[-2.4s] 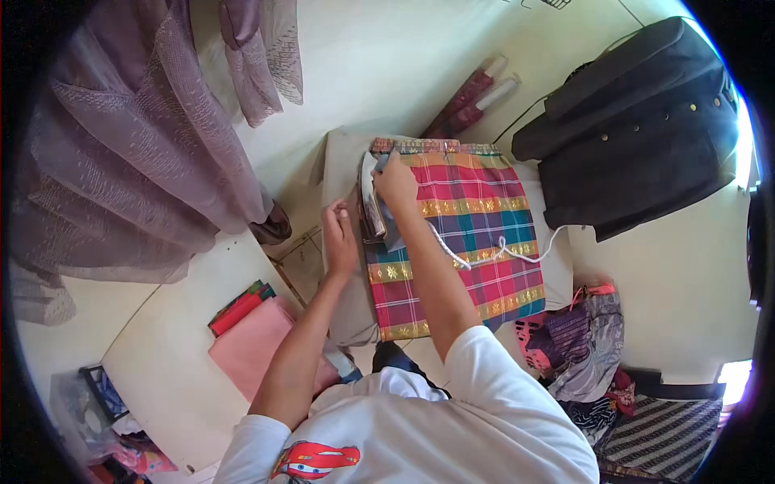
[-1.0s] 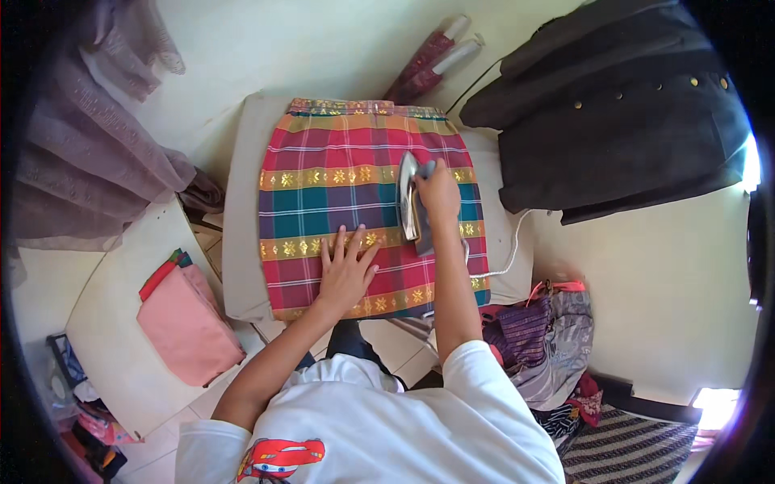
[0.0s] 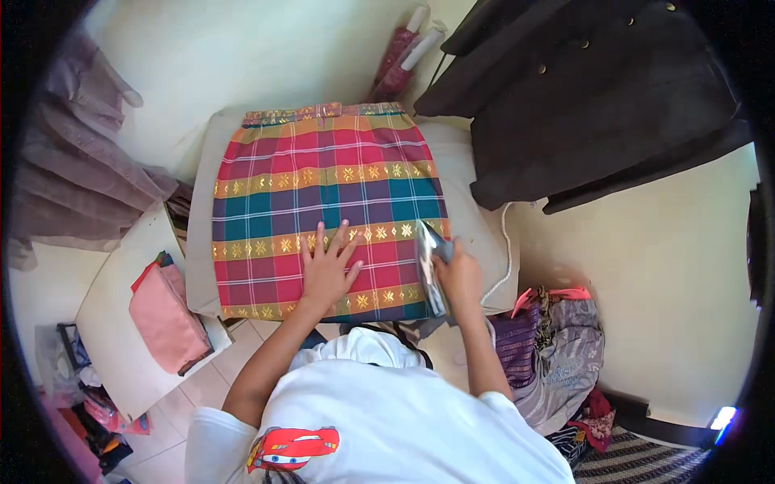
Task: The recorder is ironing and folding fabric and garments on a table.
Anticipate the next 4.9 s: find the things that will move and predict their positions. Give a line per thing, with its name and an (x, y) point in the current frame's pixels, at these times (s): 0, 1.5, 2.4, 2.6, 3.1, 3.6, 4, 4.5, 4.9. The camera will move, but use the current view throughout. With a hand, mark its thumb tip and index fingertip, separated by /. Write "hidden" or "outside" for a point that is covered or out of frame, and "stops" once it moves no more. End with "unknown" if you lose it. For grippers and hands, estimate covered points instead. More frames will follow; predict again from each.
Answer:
blue and silver clothes iron: (432, 269) (496, 247) (496, 247) (496, 247) (476, 223) (458, 232) (401, 191) (405, 210) (421, 151)
colorful plaid skirt with gold trim: (327, 212) (332, 269) (329, 215) (328, 208) (327, 201) stops
left hand: (360, 263)/(360, 232) (242, 311)/(239, 293) (208, 130)/(206, 124) (227, 135)/(223, 130) (392, 207)/(393, 178) (397, 251)/(391, 211) (378, 228)/(378, 193) (370, 189)/(366, 153) (372, 194)/(370, 156)
right hand: (435, 259)/(454, 243) (441, 309)/(444, 293) (465, 147)/(476, 139) (434, 138)/(443, 133) (476, 212)/(497, 210) (468, 230)/(488, 237) (414, 182)/(435, 177) (418, 207)/(437, 207) (439, 140)/(456, 140)

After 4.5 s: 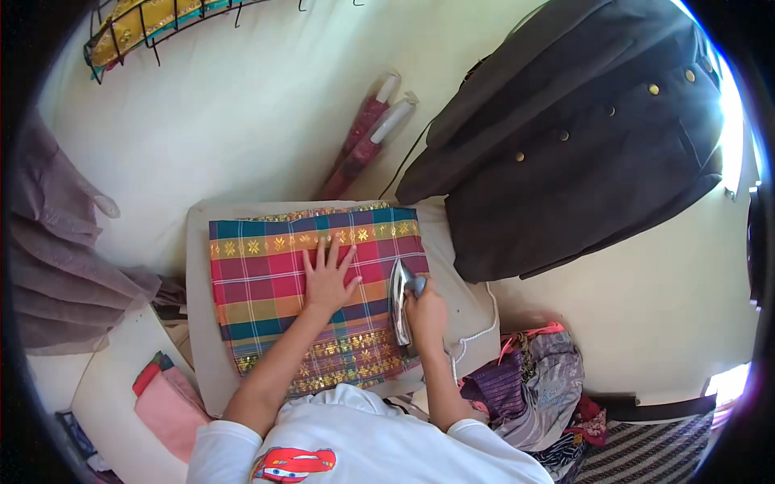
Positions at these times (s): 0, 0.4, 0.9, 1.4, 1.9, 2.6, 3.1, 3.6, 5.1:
blue and silver clothes iron: (404, 302) (409, 241) (357, 248) (339, 275) (390, 303) (416, 283) (408, 332) (399, 330) (246, 265)
right hand: (409, 291)/(426, 287) (419, 221)/(434, 217) (362, 227)/(380, 224) (347, 262)/(365, 250) (392, 296)/(402, 283) (411, 274)/(420, 257) (404, 320)/(408, 302) (389, 308)/(397, 293) (266, 240)/(275, 227)

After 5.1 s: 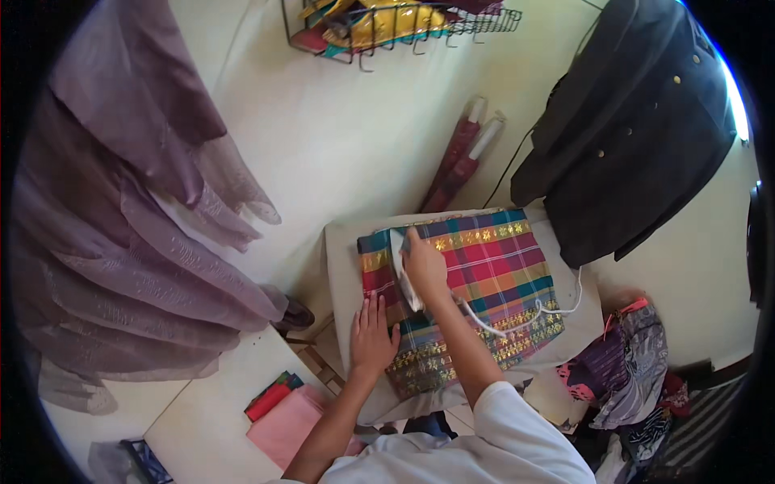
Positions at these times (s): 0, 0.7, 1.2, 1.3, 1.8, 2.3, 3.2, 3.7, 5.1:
blue and silver clothes iron: (404, 270) (379, 298) (397, 336) (423, 359) (453, 342) (423, 261) (498, 303) (510, 282) (494, 311)
left hand: (395, 325)/(379, 298) (369, 319)/(354, 296) (387, 335)/(369, 315) (403, 343)/(380, 322) (421, 350)/(417, 325) (420, 354)/(417, 330) (481, 323)/(475, 299) unknown
right hand: (403, 252)/(411, 239) (374, 272)/(384, 255) (404, 332)/(408, 313) (422, 351)/(431, 335) (453, 326)/(463, 310) (423, 238)/(423, 222) (500, 292)/(506, 277) (510, 268)/(513, 252) (494, 298)/(505, 288)

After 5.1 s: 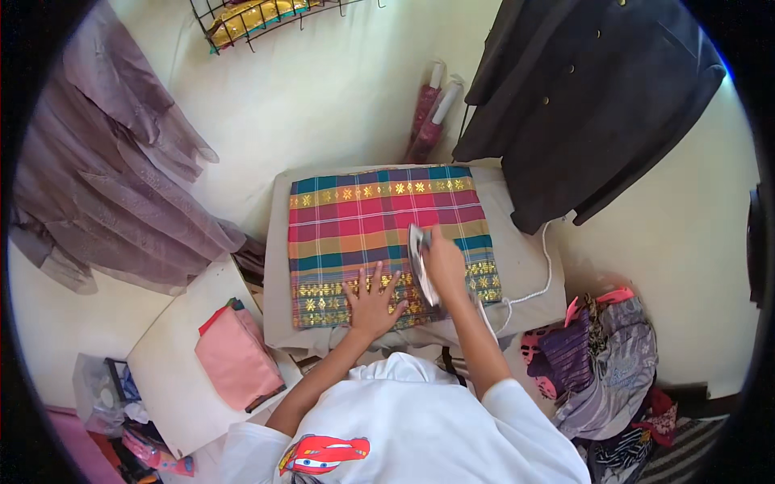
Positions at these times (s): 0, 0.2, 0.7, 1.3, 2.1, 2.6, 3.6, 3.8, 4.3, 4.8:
blue and silver clothes iron: (421, 264) (416, 275) (388, 289) (340, 293) (310, 296) (349, 295) (440, 293) (435, 268) (460, 217) (463, 204)
left hand: (402, 303)/(394, 274) (374, 302)/(364, 273) (340, 303)/(334, 274) (307, 299)/(307, 277) (283, 290)/(284, 276) (323, 301)/(315, 275) (388, 310)/(390, 287) (419, 285)/(419, 259) (426, 280)/(422, 251) (419, 253)/(413, 226)
right hand: (422, 250)/(436, 242) (420, 252)/(433, 243) (392, 265)/(408, 258) (341, 272)/(354, 265) (311, 273)/(325, 263) (346, 273)/(353, 260) (441, 280)/(454, 267) (444, 254)/(454, 244) (467, 203)/(474, 192) (464, 187)/(476, 180)

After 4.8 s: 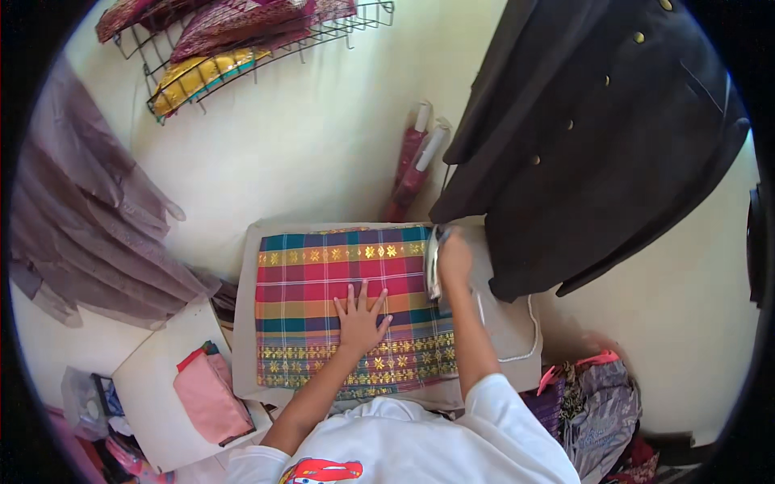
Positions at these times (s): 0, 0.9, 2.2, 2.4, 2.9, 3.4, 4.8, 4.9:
blue and silver clothes iron: (437, 264) (370, 291) (289, 301) (284, 275) (268, 268) (318, 276) (396, 254) (400, 274)
left hand: (388, 316)/(382, 288) (329, 301)/(316, 278) (282, 324)/(266, 298) (283, 326)/(267, 299) (287, 328)/(264, 300) (279, 326)/(275, 302) (374, 335)/(367, 306) (372, 336)/(365, 307)
right hand: (439, 246)/(454, 238) (366, 268)/(382, 255) (288, 281)/(298, 267) (281, 255)/(292, 242) (267, 256)/(277, 243) (318, 257)/(328, 241) (399, 240)/(412, 231) (403, 256)/(416, 247)

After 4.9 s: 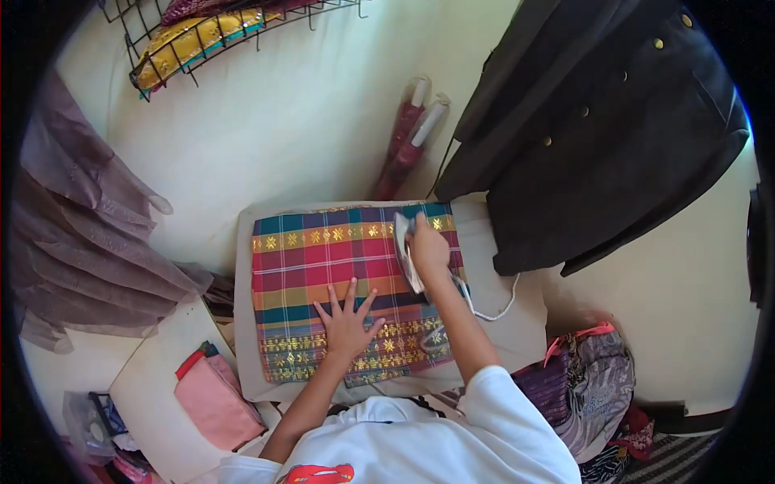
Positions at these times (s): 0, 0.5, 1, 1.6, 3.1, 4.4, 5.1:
blue and silver clothes iron: (408, 254) (442, 256) (441, 302) (394, 318) (291, 336) (517, 249) (517, 249)
colorful plaid skirt with gold trim: (356, 290) (356, 290) (356, 290) (356, 290) (356, 290) (372, 288) (356, 299)
left hand: (383, 320)/(375, 290) (382, 318)/(375, 287) (383, 346)/(382, 318) (328, 355)/(314, 325) (284, 350)/(261, 320) (372, 322)/(379, 301) (307, 259)/(291, 246)
right hand: (411, 235)/(424, 225) (446, 240)/(460, 232) (446, 283)/(460, 275) (396, 299)/(411, 288) (291, 313)/(308, 309) (506, 294)/(516, 281) (389, 265)/(400, 253)

